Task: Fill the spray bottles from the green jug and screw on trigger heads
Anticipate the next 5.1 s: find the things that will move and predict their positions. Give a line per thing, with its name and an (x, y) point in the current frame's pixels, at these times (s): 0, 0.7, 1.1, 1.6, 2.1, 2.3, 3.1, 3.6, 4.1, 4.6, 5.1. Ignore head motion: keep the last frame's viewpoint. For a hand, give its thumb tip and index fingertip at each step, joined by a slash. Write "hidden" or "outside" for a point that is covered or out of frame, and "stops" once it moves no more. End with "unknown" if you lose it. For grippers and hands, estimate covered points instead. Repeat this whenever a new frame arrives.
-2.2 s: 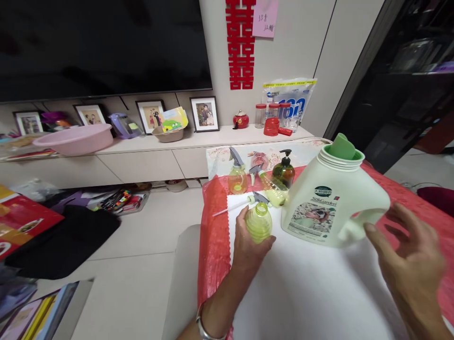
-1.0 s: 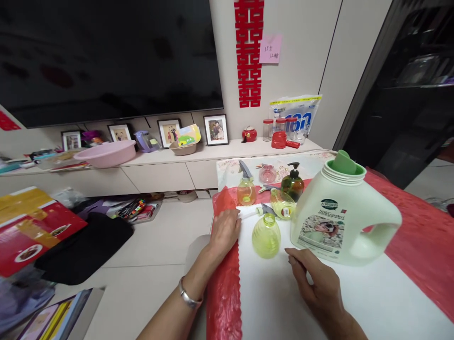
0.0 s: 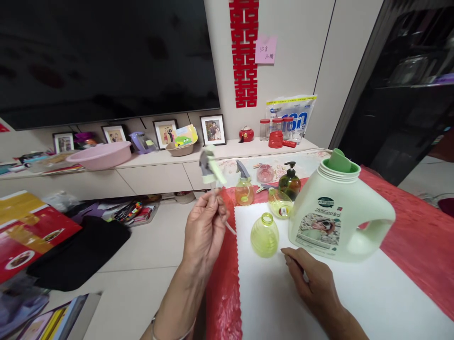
round yellow spray bottle: (265, 236) (265, 236) (265, 236) (265, 236) (265, 236) (265, 236) (265, 236) (269, 235) (263, 235) (257, 234) (252, 236)
grey and green trigger head: (209, 166) (213, 168) (221, 180) (222, 180) (209, 184) (228, 185) (261, 196) (259, 203) (261, 206) stops
left hand: (222, 196)/(218, 191) (248, 190)/(246, 187) (251, 209)/(253, 202) (256, 207)/(253, 205) (242, 191)/(245, 190) (251, 196)/(254, 195) (268, 206)/(269, 200) (272, 220)/(266, 204) (270, 226)/(263, 213) (270, 228)/(264, 213) (262, 221)/(265, 211)
right hand: (290, 259)/(283, 252) (294, 259)/(290, 250) (294, 263)/(288, 263) (292, 229)/(285, 238) (319, 183)/(316, 173) (312, 188)/(308, 177) (281, 192)/(266, 169) (271, 201)/(262, 202) (271, 205)/(267, 206) (273, 212)/(268, 213) (268, 214)/(264, 211)

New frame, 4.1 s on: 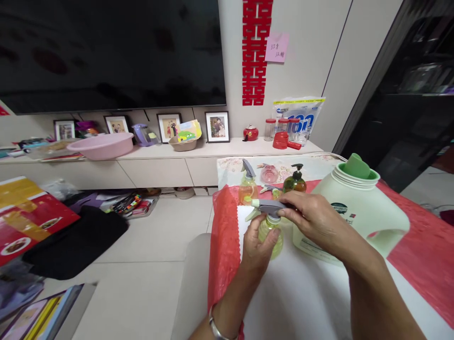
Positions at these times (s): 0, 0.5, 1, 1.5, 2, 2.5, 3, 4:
round yellow spray bottle: (272, 238) (263, 237) (257, 238) (257, 238) (249, 235) stops
grey and green trigger head: (269, 208) (269, 212) (269, 210) (274, 211) (273, 210) (275, 211) (276, 210) (280, 210)
left hand: (276, 228)/(268, 215) (276, 230)/(270, 214) (269, 223)/(271, 213) (269, 224)/(274, 215) (274, 234)/(263, 212) stops
right hand: (280, 208)/(275, 208) (282, 215)/(276, 215) (276, 217)/(272, 213) (273, 225)/(270, 217) (274, 225)/(269, 211) (270, 225)/(270, 216) (276, 227)/(270, 220) (271, 225)/(274, 220)

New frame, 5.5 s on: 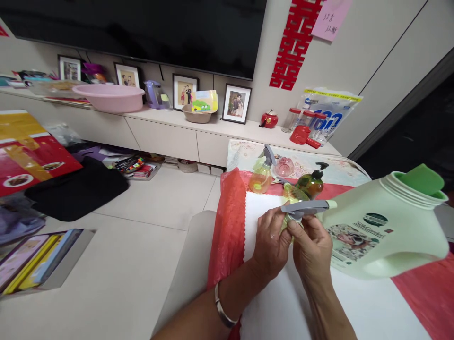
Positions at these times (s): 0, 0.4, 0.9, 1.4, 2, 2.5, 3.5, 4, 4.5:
left hand: (291, 226)/(293, 210) (289, 226)/(289, 208) (290, 226)/(289, 209) (290, 227)/(285, 206) (290, 227)/(284, 205) (290, 227)/(289, 209) (291, 231)/(276, 200) (290, 232)/(274, 199) (292, 232)/(267, 201)
right hand: (290, 221)/(295, 212) (292, 221)/(293, 213) (292, 223)/(291, 213) (289, 222)/(291, 210) (296, 221)/(290, 212) (297, 219)/(289, 213) (292, 220)/(285, 214) (289, 219)/(285, 213) (290, 216)/(288, 209)

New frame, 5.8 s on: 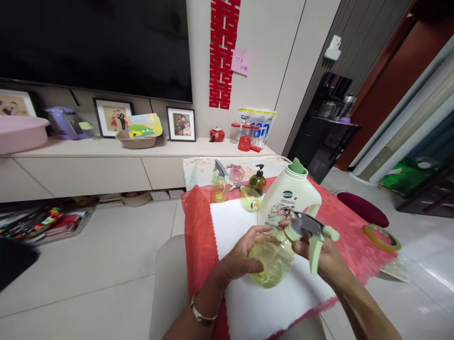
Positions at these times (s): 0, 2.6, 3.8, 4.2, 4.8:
round yellow spray bottle: (272, 259) (316, 180) stops
grey and green trigger head: (309, 230) (322, 168) stops
pale yellow labelled spray bottle: (250, 199) (250, 199) (248, 192) (248, 204) (257, 220)
grey and green trigger head: (237, 186) (237, 186) (240, 175) (238, 175) (259, 192)
left hand: (263, 268)/(271, 230) (257, 242)/(260, 232) (257, 198)/(243, 189) (256, 216)/(236, 198) (259, 237)/(249, 204)
right hand: (290, 243)/(282, 226) (319, 233)/(317, 231) unknown

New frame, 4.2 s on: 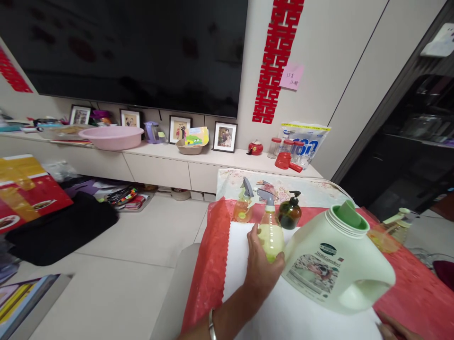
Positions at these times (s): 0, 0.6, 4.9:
pale yellow labelled spray bottle: (270, 238) (275, 267) hidden
grey and green trigger head: (267, 197) (284, 228) (331, 282)
left hand: (278, 257)/(259, 225) (276, 292)/(269, 242) unknown

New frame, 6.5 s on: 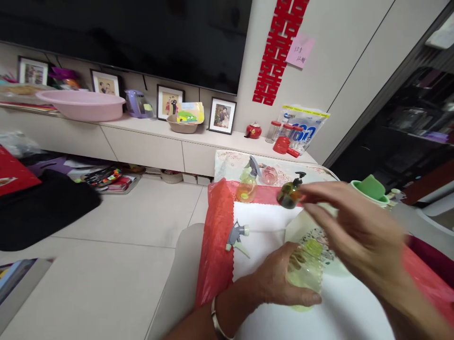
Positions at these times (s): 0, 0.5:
pale yellow labelled spray bottle: (305, 274) (290, 247)
left hand: (324, 310)/(312, 254) (305, 271)/(291, 236)
right hand: (307, 210)/(300, 194) (386, 246)/(382, 225)

